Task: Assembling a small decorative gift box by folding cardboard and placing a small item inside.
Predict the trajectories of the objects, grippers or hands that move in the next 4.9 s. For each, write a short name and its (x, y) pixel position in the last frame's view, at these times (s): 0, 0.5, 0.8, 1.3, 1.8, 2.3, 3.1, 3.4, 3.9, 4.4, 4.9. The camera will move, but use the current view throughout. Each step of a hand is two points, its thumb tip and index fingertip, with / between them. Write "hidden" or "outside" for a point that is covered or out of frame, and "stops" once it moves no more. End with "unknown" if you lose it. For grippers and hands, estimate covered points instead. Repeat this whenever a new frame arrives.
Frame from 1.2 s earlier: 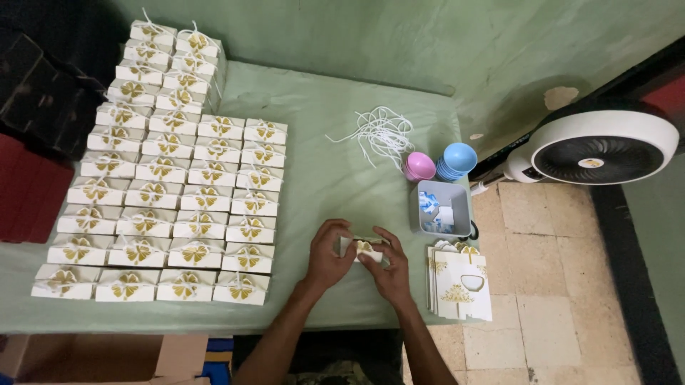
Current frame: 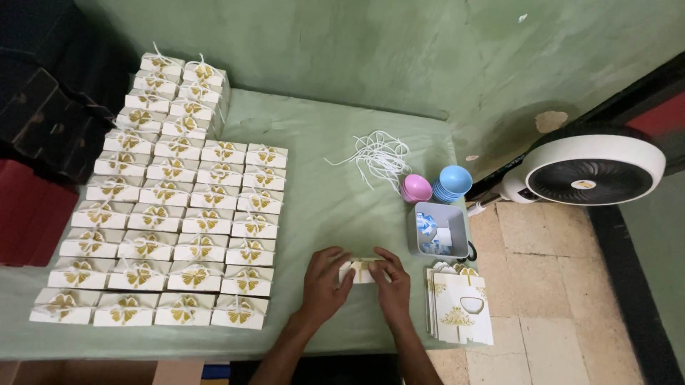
left hand: (352, 269)/(351, 254) (352, 270)/(353, 263) (353, 267)/(351, 259) (357, 265)/(350, 262) (354, 265)/(351, 265) (353, 266)/(352, 266) (351, 263)/(345, 270) (351, 265)/(345, 272) (354, 268)/(352, 272) (354, 266)/(352, 268) (355, 263)/(352, 266)

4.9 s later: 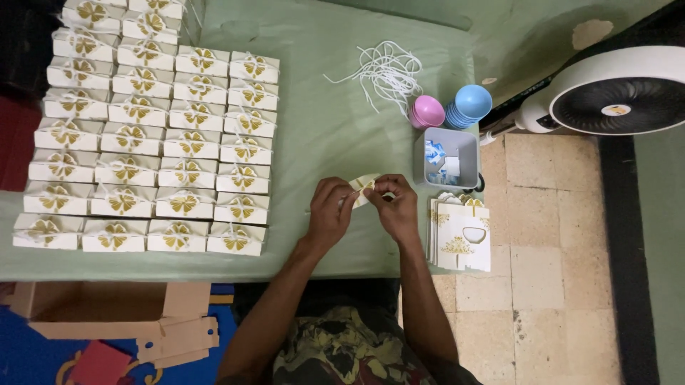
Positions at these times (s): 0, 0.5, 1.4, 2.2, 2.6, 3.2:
right hand: (366, 190)/(372, 192) (366, 190)/(373, 193) (363, 191)/(371, 194) (371, 186)/(372, 190) (370, 186)/(372, 191) (376, 180)/(375, 175)

